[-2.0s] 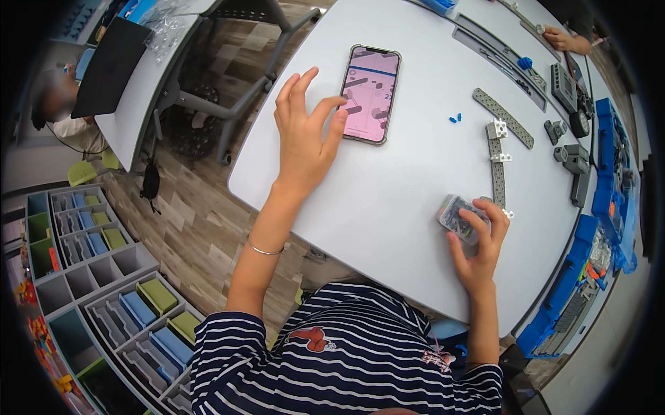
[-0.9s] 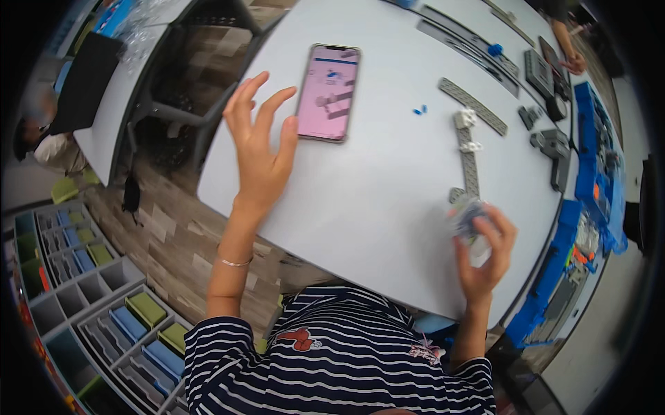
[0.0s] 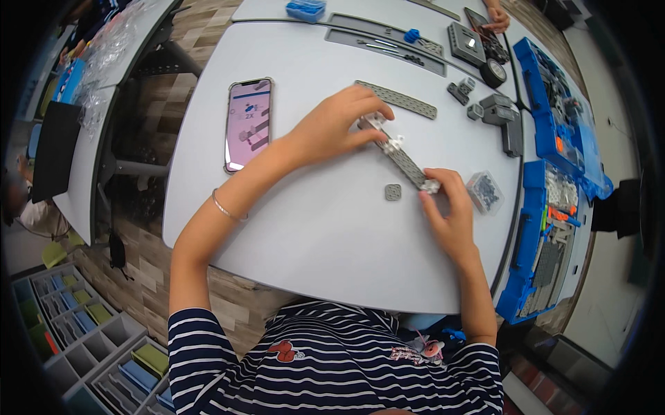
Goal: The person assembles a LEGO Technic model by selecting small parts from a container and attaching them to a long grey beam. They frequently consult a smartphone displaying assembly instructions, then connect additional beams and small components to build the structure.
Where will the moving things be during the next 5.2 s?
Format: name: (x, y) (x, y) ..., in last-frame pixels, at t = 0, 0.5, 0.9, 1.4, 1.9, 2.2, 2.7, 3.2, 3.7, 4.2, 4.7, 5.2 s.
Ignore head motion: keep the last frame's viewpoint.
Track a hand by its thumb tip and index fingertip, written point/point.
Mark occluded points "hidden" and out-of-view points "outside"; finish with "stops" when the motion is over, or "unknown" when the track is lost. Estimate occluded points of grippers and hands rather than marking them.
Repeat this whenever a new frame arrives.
grey beam with white connectors: (401, 159) (388, 199) (377, 179) (375, 180) (372, 181) (373, 181) (375, 180) (376, 179) (376, 179) (375, 178) (370, 177) (366, 176)
small blue pin: (342, 118) (342, 118) (342, 118) (347, 116) (357, 118) (358, 124) (360, 119) (420, 86) (415, 89) (410, 120) (389, 124) (359, 144)
left hand: (379, 141)/(389, 117) (354, 206)/(361, 169) (343, 194)/(352, 159) (337, 188)/(347, 153) (334, 186)/(343, 151) (333, 186)/(343, 151) (332, 185)/(341, 153) (332, 183)/(340, 152) (331, 184)/(340, 154) (338, 182)/(346, 152) stops
right hand: (424, 197)/(430, 167) (429, 189)/(427, 174) (377, 125)/(373, 111) (355, 118)/(351, 113) (359, 126)/(359, 120) (363, 126)/(364, 123) (367, 122)/(370, 118) (426, 100)/(426, 87) (425, 98)/(423, 88) (416, 123)/(424, 117) (397, 130)/(405, 122) (378, 146)/(372, 138)

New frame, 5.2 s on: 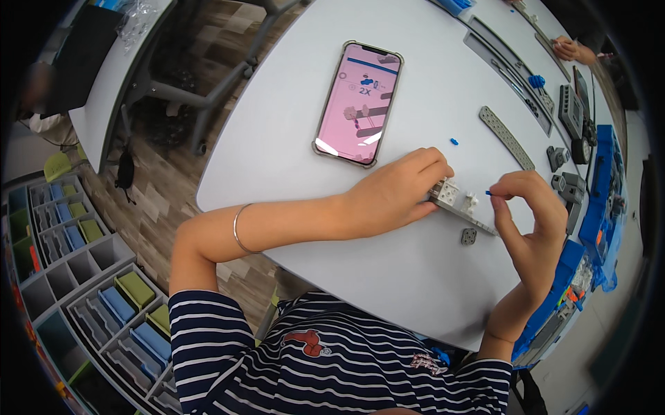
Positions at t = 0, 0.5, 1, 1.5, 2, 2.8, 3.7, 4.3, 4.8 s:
grey beam with white connectors: (467, 216) (464, 211) (465, 208) (463, 207) (466, 207) (435, 203) stops
small blue pin: (488, 193) (449, 192) (448, 187) (446, 186) hidden hidden hidden hidden hidden
right hand: (498, 199)/(500, 192) (457, 202)/(458, 193) (451, 196)/(451, 175) (448, 195)/(445, 162) (448, 194)/(449, 185) stops

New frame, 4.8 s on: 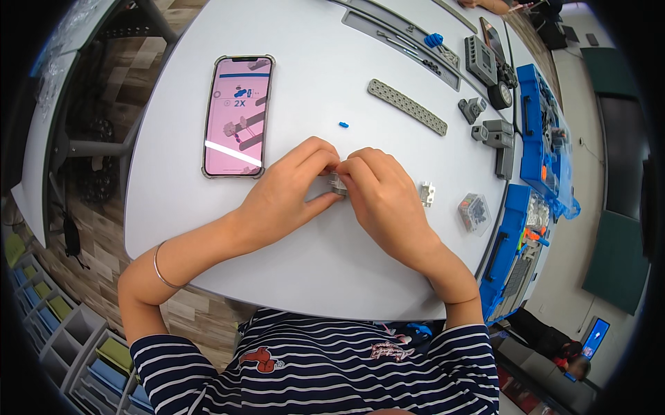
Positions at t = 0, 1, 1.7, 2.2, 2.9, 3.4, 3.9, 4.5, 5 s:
grey beam with white connectors: (340, 187) (340, 187) (344, 183) (380, 197) (383, 196) (373, 194) (380, 195) (366, 192) (364, 193)
small blue pin: (343, 124) (343, 124) (343, 124) (343, 124) (343, 124) (341, 125) (374, 175) (362, 182) (360, 184)
right hand: (350, 180)/(345, 172) (352, 184)/(346, 172) (366, 200)/(351, 177) (399, 155)/(391, 138) (400, 92)/(396, 77) (349, 130)/(349, 121) (386, 176)/(382, 164) (376, 187)/(370, 177) (373, 188)/(369, 178)

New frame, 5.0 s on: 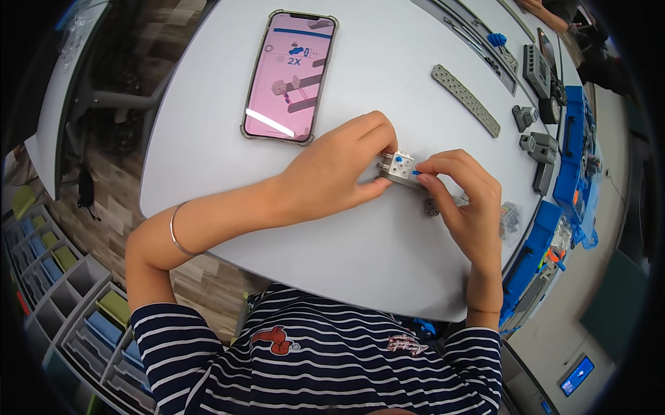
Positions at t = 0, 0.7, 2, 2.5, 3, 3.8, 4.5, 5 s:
grey beam with white connectors: (414, 182) (399, 171) (424, 172) (429, 173) (419, 181) (412, 179) (427, 187) (423, 184)
small blue pin: (398, 159) (398, 159) (397, 157) hidden hidden (384, 166) (383, 165) (376, 164)
small blue pin: (417, 172) hidden hidden hidden (395, 180) (393, 177) (392, 177) (387, 177)
left hand: (381, 179)/(392, 152) (382, 179)/(386, 156) (390, 182)/(401, 145) (388, 192)/(393, 136) (368, 192)/(386, 157) (371, 182)/(346, 151) (388, 206)/(375, 138) (368, 192)/(382, 150)
right hand: (424, 179)/(423, 167) (412, 183)/(411, 169) (408, 198)/(409, 170) (413, 194)/(410, 170) (419, 193)/(414, 173) (414, 192)/(409, 175) (489, 131)/(500, 113) (473, 125)/(482, 111)

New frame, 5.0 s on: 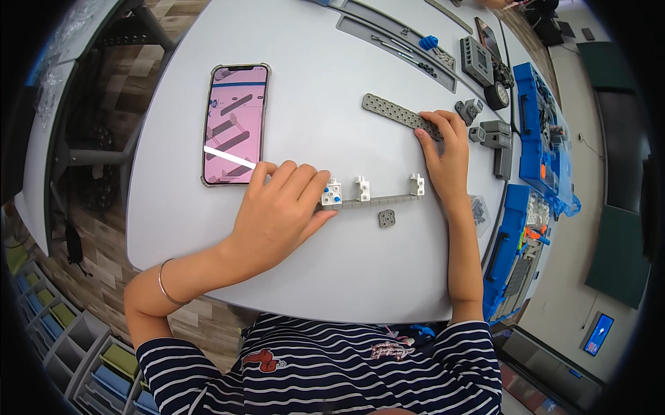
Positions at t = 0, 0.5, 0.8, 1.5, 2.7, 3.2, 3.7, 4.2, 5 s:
long grey perforated beam: (403, 115) (429, 106) (450, 113) (437, 120) (421, 133) (413, 138) (407, 145) (391, 179) (372, 185)
left hand: (324, 216)/(327, 177) (321, 213)/(327, 176) (320, 209)/(329, 169) (319, 209)/(326, 171) (320, 205)/(325, 171) stops
right hand: (418, 132)/(424, 116) (441, 130)/(453, 113) (458, 139)/(474, 120) (447, 146)/(463, 126) (434, 157)/(451, 135) (429, 162)/(444, 138) (425, 168)/(439, 142) (411, 195)/(422, 167) (398, 198)/(404, 174)

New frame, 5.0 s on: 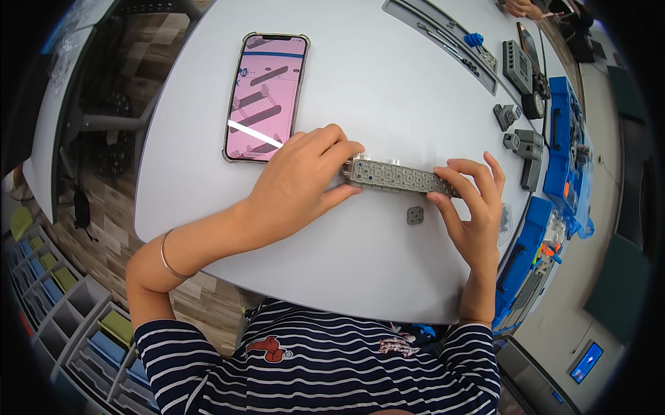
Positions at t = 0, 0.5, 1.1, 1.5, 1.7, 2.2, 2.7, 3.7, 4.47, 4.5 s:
small blue pin: hidden hidden (366, 179) (366, 178) (366, 177) (365, 176) (367, 183) hidden (354, 185) (355, 180)
left hand: (351, 191)/(361, 152) (352, 194)/(364, 150) (355, 192)/(363, 154) (357, 190)/(359, 173) (359, 186)/(359, 170) (354, 186)/(357, 168) (353, 197)/(361, 174) (349, 196)/(361, 170) (336, 194)/(352, 172) (337, 193)/(352, 171)
right hand: (429, 196)/(438, 172) (426, 197)/(433, 176) (425, 197)/(431, 174) (425, 200)/(429, 173) (424, 198)/(429, 172) (421, 198)/(429, 173) (424, 205)/(431, 179) (424, 209)/(430, 182) (445, 206)/(446, 181) (446, 205)/(445, 182)

